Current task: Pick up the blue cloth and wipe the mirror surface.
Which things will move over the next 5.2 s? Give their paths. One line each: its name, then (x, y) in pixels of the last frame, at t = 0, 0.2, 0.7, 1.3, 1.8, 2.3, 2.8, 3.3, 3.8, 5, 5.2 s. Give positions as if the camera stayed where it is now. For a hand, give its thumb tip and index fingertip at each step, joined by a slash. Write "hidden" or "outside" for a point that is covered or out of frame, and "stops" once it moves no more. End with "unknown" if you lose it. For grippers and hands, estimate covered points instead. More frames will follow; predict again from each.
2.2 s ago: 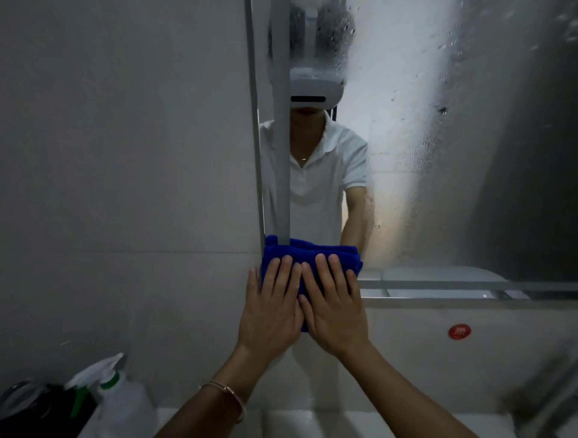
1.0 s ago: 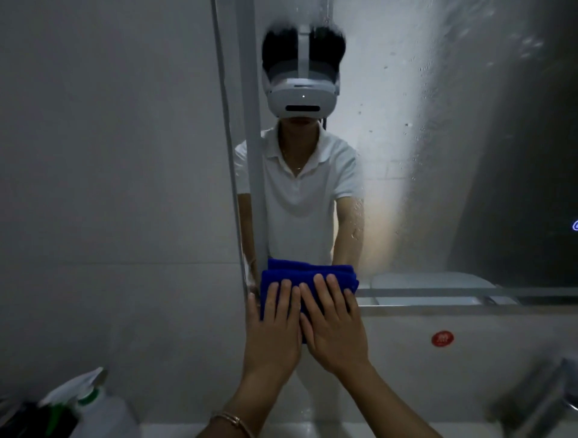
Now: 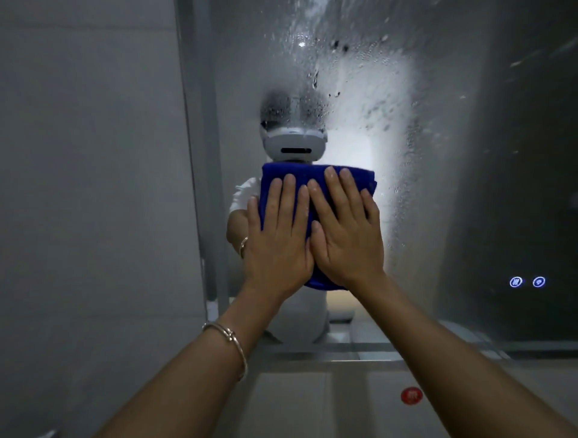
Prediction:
blue cloth: (316, 224) (311, 223) (249, 190) (395, 193) (393, 191) (392, 193) (554, 189) (534, 188) (478, 190) outside outside
left hand: (308, 225)/(296, 183) (303, 223)/(294, 178) (248, 193)/(228, 145) (388, 199)/(380, 151) (376, 187)/(375, 145) (383, 183)/(374, 133) (553, 183)/(541, 137) (519, 177)/(514, 134) (477, 179)/(462, 133) outside outside
right hand: (317, 215)/(316, 177) (309, 214)/(312, 173) (257, 186)/(249, 139) (397, 183)/(395, 141) (399, 185)/(392, 143) (399, 180)/(408, 140) (564, 177)/(572, 137) (537, 174)/(551, 132) (488, 179)/(491, 138) outside outside

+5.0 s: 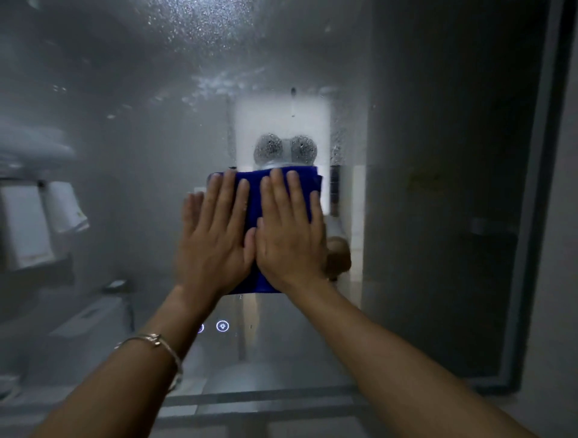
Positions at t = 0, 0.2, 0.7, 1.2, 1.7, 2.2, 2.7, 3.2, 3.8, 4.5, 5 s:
blue cloth: (265, 229) (246, 230) (442, 216) (515, 209) (485, 230) (494, 345) (500, 322) (485, 361) (473, 391) (413, 283) (385, 384)
left hand: (252, 221)/(237, 179) (237, 223)/(215, 179) (443, 208)/(428, 164) (524, 201)/(510, 159) (478, 229)/(470, 186) (487, 361)/(481, 318) (495, 336)/(489, 286) (470, 385)/(471, 335) (435, 405)/(458, 360) (422, 322)/(404, 261) (351, 421)/(382, 393)
right hand: (261, 218)/(271, 178) (250, 220)/(252, 182) (446, 205)/(459, 165) (525, 198)/(539, 160) (485, 217)/(501, 177) (496, 338)/(509, 304) (501, 304)/(513, 268) (484, 351)/(501, 320) (452, 400)/(473, 359) (394, 298)/(412, 249) (372, 413)/(386, 375)

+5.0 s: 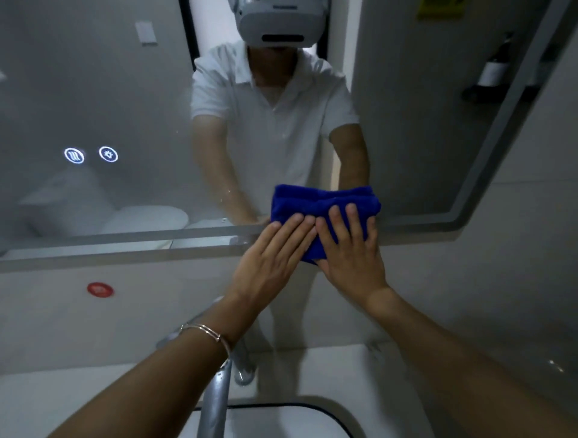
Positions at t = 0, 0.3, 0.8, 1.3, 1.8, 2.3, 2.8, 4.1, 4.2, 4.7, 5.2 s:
blue cloth: (323, 222) (295, 214) (196, 227) (252, 113) (255, 84) (110, 163) (61, 239) (180, 235) (175, 236) (18, 236) outside
left hand: (285, 255)/(315, 229) (255, 247)/(282, 220) (197, 260)/(181, 209) (248, 140)/(228, 74) (253, 122)/(229, 41) (131, 203)/(67, 140) (49, 274)/(33, 233) (182, 262)/(166, 221) (164, 261)/(159, 222) (4, 265)/outside outside
right hand: (310, 249)/(324, 213) (286, 238)/(295, 199) (186, 242)/(187, 194) (249, 110)/(248, 42) (246, 88)/(247, 6) (107, 169)/(78, 113) (55, 262)/(49, 218) (182, 253)/(159, 206) (173, 255)/(158, 207) (47, 266)/outside outside

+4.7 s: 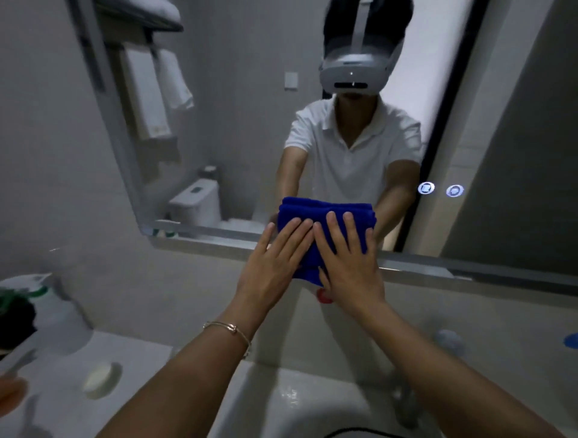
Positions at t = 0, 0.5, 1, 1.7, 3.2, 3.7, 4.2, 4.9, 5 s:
blue cloth: (324, 240) (149, 188) (281, 194) (208, 222) outside outside outside outside outside
left hand: (292, 260)/(307, 223) (139, 203)/(125, 163) (273, 211)/(271, 168) (191, 239)/(188, 199) outside outside outside outside outside
right hand: (319, 268)/(321, 218) (141, 193)/(134, 156) (279, 199)/(285, 160) (201, 232)/(204, 191) outside outside outside outside outside

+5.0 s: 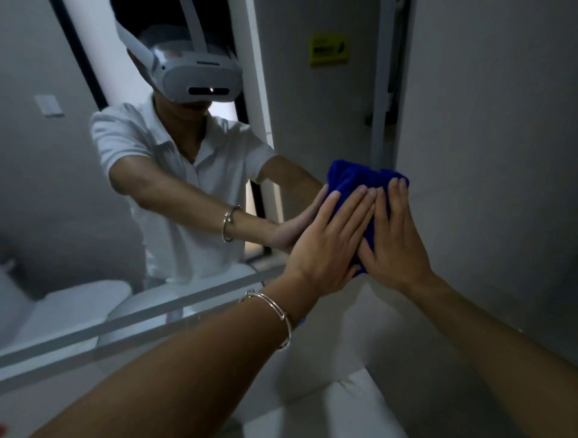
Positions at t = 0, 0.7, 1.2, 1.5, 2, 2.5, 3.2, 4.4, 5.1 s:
blue cloth: (364, 217) (294, 253) (96, 312) outside outside hidden hidden hidden hidden
left hand: (370, 250)/(371, 193) (267, 289)/(291, 258) (73, 356)/(77, 322) outside outside unknown
right hand: (356, 230)/(380, 183) (274, 290)/(303, 238) (83, 356)/(89, 297) outside outside unknown

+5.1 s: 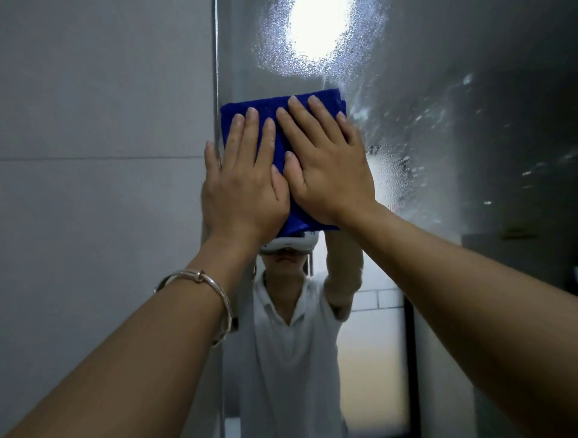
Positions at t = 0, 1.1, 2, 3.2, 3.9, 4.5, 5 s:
blue cloth: (284, 163) (279, 145) (334, 232) (383, 143) (423, 205) (468, 185) (485, 129)
left hand: (272, 163)/(263, 116) (266, 144)/(258, 87) (326, 237)/(311, 183) (385, 140)/(367, 88) (426, 205)/(409, 156) (474, 185)/(454, 133) (494, 127)/(474, 77)
right hand: (288, 149)/(285, 110) (278, 134)/(277, 90) (339, 223)/(334, 179) (393, 130)/(383, 90) (432, 198)/(424, 155) (477, 177)/(464, 136) (502, 117)/(487, 76)

